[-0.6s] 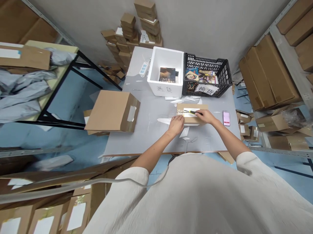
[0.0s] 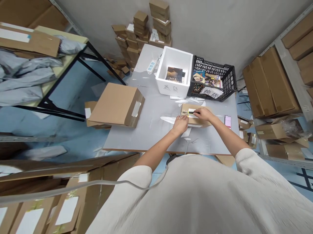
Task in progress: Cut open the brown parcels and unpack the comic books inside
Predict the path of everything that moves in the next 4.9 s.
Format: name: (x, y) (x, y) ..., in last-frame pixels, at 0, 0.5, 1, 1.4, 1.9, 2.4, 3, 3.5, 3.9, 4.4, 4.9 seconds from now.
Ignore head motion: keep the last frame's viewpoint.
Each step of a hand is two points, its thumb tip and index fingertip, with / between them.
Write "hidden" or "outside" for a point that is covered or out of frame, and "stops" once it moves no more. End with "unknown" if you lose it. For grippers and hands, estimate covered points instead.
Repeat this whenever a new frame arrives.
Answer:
black and yellow utility knife: (192, 112) (192, 113) (193, 113) (196, 112) (203, 114) (207, 115) (216, 115) (220, 116) (217, 118) stops
left hand: (186, 124)/(190, 119) (187, 125)/(190, 119) (186, 124)/(190, 119) (186, 123)/(189, 120) (186, 123)/(188, 118) (188, 123)/(189, 114) (186, 123)/(188, 115) (197, 125)/(199, 117) (196, 125)/(199, 116) (195, 125)/(199, 117) (197, 124)/(200, 114)
right hand: (193, 113)/(193, 114) (193, 113)/(194, 115) (195, 114)/(195, 115) (197, 114)/(197, 115) (204, 115)/(203, 116) (207, 115)/(208, 117) (218, 116)/(217, 117) (223, 117)/(222, 120) (218, 119)/(218, 120) stops

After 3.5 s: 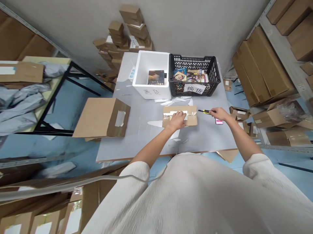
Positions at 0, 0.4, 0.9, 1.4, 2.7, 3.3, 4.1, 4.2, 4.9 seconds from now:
black and yellow utility knife: (207, 112) (204, 114) (201, 114) (203, 114) (201, 116) (204, 111) (185, 108) (189, 109) (194, 116)
left hand: (184, 125)/(185, 116) (183, 125)/(186, 115) (183, 125)/(186, 116) (184, 123)/(186, 113) (186, 113)/(187, 105) (186, 115)/(186, 107) (178, 125)/(178, 117) (177, 124)/(176, 116) (181, 121)/(180, 113)
right hand: (209, 112)/(210, 116) (205, 115)/(206, 116) (203, 116)/(204, 118) (203, 115)/(205, 117) (203, 119)/(201, 115) (205, 114)/(205, 111) (188, 112)/(187, 108) (190, 112)/(190, 109) (194, 120)/(195, 117)

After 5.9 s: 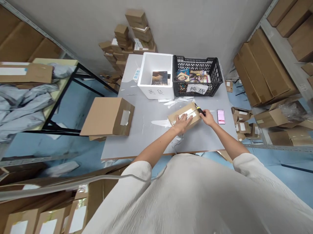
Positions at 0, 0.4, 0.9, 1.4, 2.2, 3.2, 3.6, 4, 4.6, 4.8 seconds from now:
black and yellow utility knife: (201, 110) (199, 118) (205, 116) (204, 117) (203, 117) (205, 120) (204, 120) (203, 121) (206, 120) (205, 119)
left hand: (185, 131)/(192, 116) (184, 128)/(189, 117) (187, 127)/(190, 119) (187, 129)/(190, 119) (187, 129)/(191, 119) (187, 119)/(191, 113) (187, 118)/(190, 108) stops
right hand: (199, 113)/(201, 112) (198, 120)/(199, 120) (206, 118)/(207, 119) (208, 117)/(206, 117) (206, 115)/(203, 116) (207, 120)/(205, 120) (205, 124)/(203, 119) (205, 124)/(203, 119) (206, 123)/(205, 119) (207, 122)/(206, 117)

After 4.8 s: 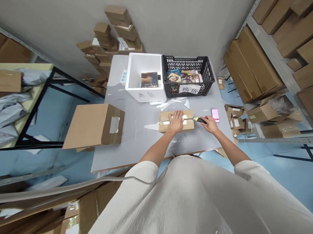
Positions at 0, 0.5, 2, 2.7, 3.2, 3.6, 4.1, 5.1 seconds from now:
black and yellow utility knife: (200, 120) (205, 117) hidden (203, 133) stops
left hand: (182, 119)/(183, 111) (182, 121)/(183, 114) (180, 127)/(179, 120) (172, 127)/(171, 122) (173, 128)/(172, 122) (173, 129)/(172, 122) (168, 124)/(170, 122) (168, 139)/(169, 124)
right hand: (202, 122)/(200, 117) (205, 121)/(205, 117) (194, 120)/(193, 115) (193, 117)/(190, 111) (191, 113)/(189, 105) (188, 112)/(187, 109) (188, 111)/(189, 113) (184, 118)/(188, 110)

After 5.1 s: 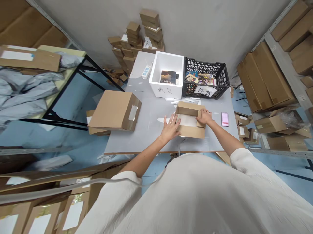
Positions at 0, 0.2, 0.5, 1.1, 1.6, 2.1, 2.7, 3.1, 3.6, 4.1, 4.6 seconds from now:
white comic book in plastic wrap: (188, 121) (188, 121) (188, 121) (188, 121) (188, 121) (188, 121) (188, 121) (188, 121) (182, 100) (183, 102) (184, 104)
left hand: (179, 133)/(182, 120) (177, 131)/(175, 116) (177, 132)/(179, 115) (178, 127)/(178, 115) (180, 129)/(184, 109) (180, 129)/(183, 109) stops
right hand: (195, 117)/(199, 110) (195, 117)/(200, 110) (197, 117)/(199, 110) (214, 118)/(216, 110) (213, 119)/(211, 116) (191, 119)/(187, 119) (182, 128)/(177, 127) (183, 130)/(177, 128) (179, 129)/(176, 127) (179, 128)/(177, 128) (179, 123)/(183, 123)

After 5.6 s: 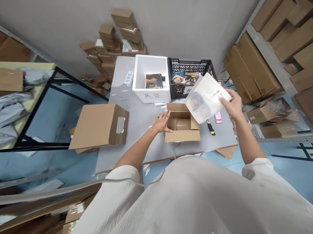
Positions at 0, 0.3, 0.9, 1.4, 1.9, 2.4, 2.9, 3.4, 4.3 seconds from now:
small brown cardboard box with white label: (182, 123) (182, 123) (180, 123) (180, 125) (181, 120) (183, 121) (180, 115) (159, 110) (154, 109)
white comic book in plastic wrap: (207, 98) (222, 102) (205, 117) stops
left hand: (174, 132)/(170, 110) (172, 132)/(170, 111) (170, 133)/(169, 112) (170, 134)/(169, 115) (163, 124)/(157, 114) (167, 131)/(166, 118) (164, 125)/(161, 113) (146, 118)/(140, 108) (150, 123)/(147, 106)
right hand: (220, 99)/(220, 92) (230, 101)/(230, 95) (210, 111)/(208, 108) (206, 111)/(208, 106) (202, 119)/(200, 115) (203, 127)/(197, 117) (202, 122)/(195, 109) (176, 120)/(175, 104) (171, 114)/(173, 104)

